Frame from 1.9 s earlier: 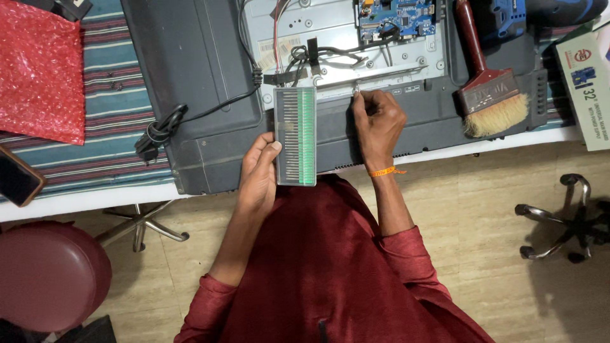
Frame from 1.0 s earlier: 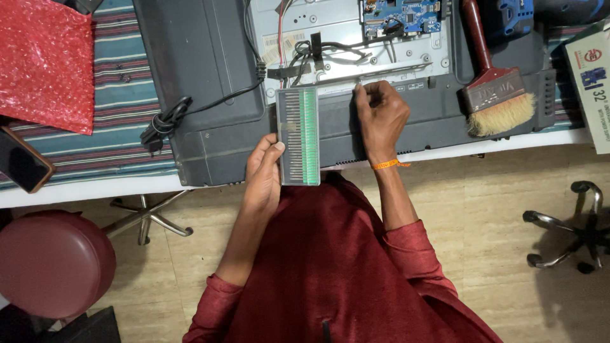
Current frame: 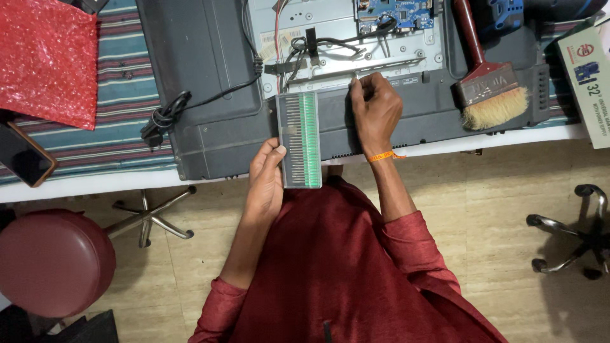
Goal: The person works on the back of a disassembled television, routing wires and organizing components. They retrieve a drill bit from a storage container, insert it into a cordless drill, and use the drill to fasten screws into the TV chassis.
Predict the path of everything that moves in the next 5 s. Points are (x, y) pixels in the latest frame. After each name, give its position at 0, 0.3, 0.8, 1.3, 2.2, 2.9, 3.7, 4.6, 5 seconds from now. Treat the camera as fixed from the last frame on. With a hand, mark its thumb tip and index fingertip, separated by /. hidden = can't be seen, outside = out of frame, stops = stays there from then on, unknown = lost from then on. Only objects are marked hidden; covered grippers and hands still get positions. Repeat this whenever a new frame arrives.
silver screw: (355, 77) (356, 75) (352, 76) (359, 95) (368, 112) (373, 114) stops
left hand: (282, 147)/(287, 142) (280, 150)/(286, 144) (285, 149)/(291, 145) (285, 150)/(290, 144) (291, 145)/(295, 139) (300, 150)/(300, 144) (280, 141)/(296, 139) (249, 137)/(295, 118) (254, 135)/(297, 117)
right hand: (356, 81)/(362, 89) (356, 79)/(363, 86) (353, 80)/(360, 87) (362, 102)/(370, 104) (358, 126)/(364, 116) (309, 181)/(334, 123) (314, 181)/(338, 125) (306, 194)/(321, 145) (308, 190)/(324, 146)

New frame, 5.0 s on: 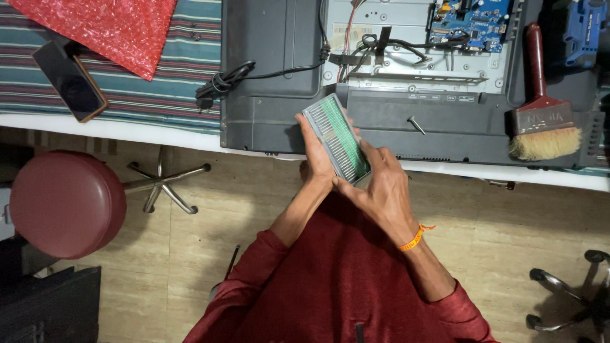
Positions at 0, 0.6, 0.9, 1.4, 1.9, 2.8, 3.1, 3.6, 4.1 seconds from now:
clear plastic bit case with green insert: (337, 141) (337, 138) (352, 160) (360, 196) (366, 191) (353, 94) (349, 104) (358, 93) (364, 94)
left hand: (294, 118)/(340, 110) (297, 110)/(342, 107) (320, 123)/(364, 122) (339, 154)/(370, 156) (349, 151)/(368, 160) (302, 72)/(353, 55) (311, 67)/(344, 71) (374, 90)/(347, 53) (374, 93)/(360, 61)
right hand: (337, 182)/(363, 142) (338, 182)/(362, 140) (336, 155)/(356, 121) (346, 159)/(355, 151) (361, 154)/(368, 147) (353, 138)/(386, 87) (372, 125)/(360, 110) (357, 128)/(359, 101) (354, 132)/(366, 99)

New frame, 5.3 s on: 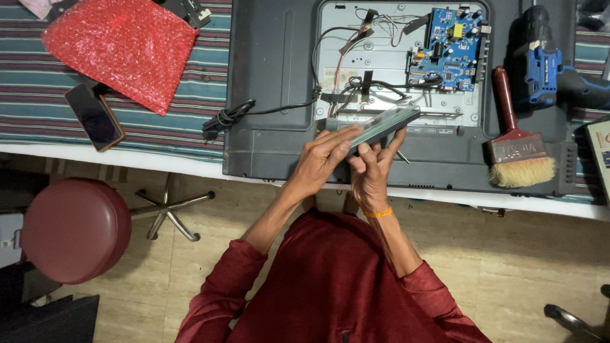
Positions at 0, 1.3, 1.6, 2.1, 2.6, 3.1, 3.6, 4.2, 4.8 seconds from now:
clear plastic bit case with green insert: (381, 127) (338, 154) (338, 159) (338, 158) (339, 157) (337, 156) (341, 156) stops
left hand: (349, 144)/(359, 130) (303, 144)/(305, 138) (307, 140)/(311, 135) (309, 137)/(313, 130) (311, 135)/(314, 129) stops
right hand: (362, 148)/(402, 122) (333, 179)/(335, 168) (340, 182)/(338, 191) (340, 182)/(341, 178) (323, 176)/(325, 162) (320, 178)/(319, 161) (368, 162)/(378, 140) (366, 165)/(364, 140) (365, 165)/(363, 141)

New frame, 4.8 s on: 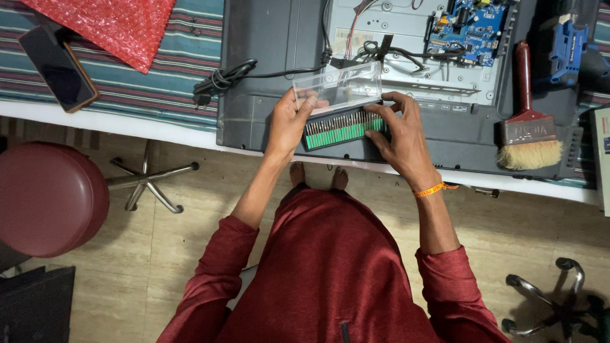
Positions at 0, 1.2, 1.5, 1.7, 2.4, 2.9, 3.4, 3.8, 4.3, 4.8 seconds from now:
clear plastic bit case with green insert: (344, 124) (343, 125) (341, 125) (341, 124) (342, 126) (342, 124) (345, 127) (345, 127) (293, 118) (282, 111)
thin metal burr bit: hidden hidden hidden hidden hidden (388, 122) (389, 129) (389, 133) (341, 132) (380, 130)
left hand: (314, 98)/(316, 93) (314, 100)/(316, 95) (313, 100)/(315, 97) (313, 100)/(315, 95) (314, 100)/(315, 95) (312, 100)/(314, 94) (322, 174)/(329, 124) (332, 156)/(333, 125) (277, 140)/(281, 115) (387, 137)/(390, 133)
right hand: (368, 134)/(368, 107) (368, 136)/(364, 109) (384, 122)/(392, 103) (385, 125)/(393, 107) (378, 137)/(377, 105) (385, 127)/(391, 119) (397, 126)/(404, 119) (398, 128)/(402, 123) (351, 129)/(352, 122) (396, 126)/(396, 121)

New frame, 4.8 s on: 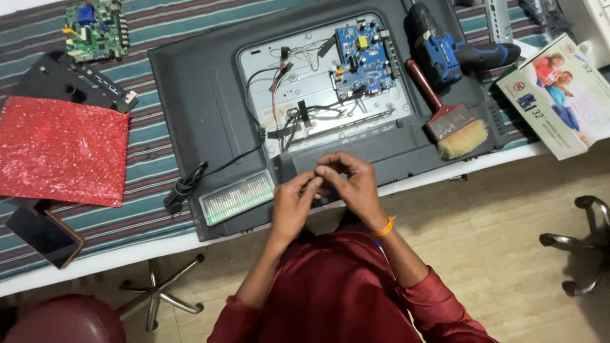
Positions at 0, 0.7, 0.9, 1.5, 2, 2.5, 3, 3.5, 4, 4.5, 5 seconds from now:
blue and black cordless drill: (439, 53) (439, 53) (440, 48) (472, 145) (434, 167) (433, 158) (427, 154) (405, 185) (418, 179) (432, 166) (422, 170)
thin metal burr bit: (315, 174) (385, 138) stops
long screwdriver bit: hidden outside outside (379, 79) (358, 96) (366, 76) (361, 75) (372, 92) (372, 89) (379, 79) (370, 80)
left hand: (320, 180)/(323, 174) (367, 127)/(361, 124) (359, 123)/(354, 121) (404, 61)/(424, 62) (394, 90)/(399, 106) (420, 120)/(423, 107) (381, 95)/(398, 67) (398, 106)/(391, 125) (395, 108)/(397, 112) (407, 116)/(412, 110) (402, 102)/(399, 109)
right hand: (322, 169)/(322, 164) (472, 79)/(467, 35) (459, 84)/(456, 25) (458, 178)/(455, 153) (407, 192)/(423, 172) (401, 180)/(421, 163) (401, 175)/(399, 162) (409, 190)/(406, 162) (381, 196)/(420, 148) (396, 181)/(416, 148) (389, 181)/(426, 150)

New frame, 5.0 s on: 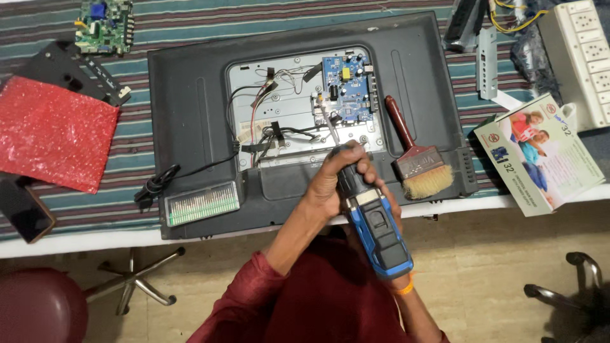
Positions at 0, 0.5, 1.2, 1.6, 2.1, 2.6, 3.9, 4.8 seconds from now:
blue and black cordless drill: (374, 219) (370, 217) (376, 214) (376, 210) (375, 210) (378, 213) (408, 215) (412, 223)
long screwdriver bit: (330, 126) (335, 126) (332, 127) (314, 121) (313, 128) (331, 125) hidden (139, 122)
left hand: (358, 151)/(359, 155) (364, 152)/(363, 156) (349, 146)/(357, 142) (344, 139)/(348, 137) (345, 140)/(342, 147) (352, 136)/(354, 146) (152, 121)/(135, 120) (318, 167)/(319, 163)
right hand: (348, 221)/(384, 198) (351, 215)/(368, 191) (347, 223)/(377, 192) (343, 224)/(366, 206) (351, 215)/(384, 188) (351, 216)/(369, 195) (379, 231)/(415, 196) (383, 238)/(413, 212)

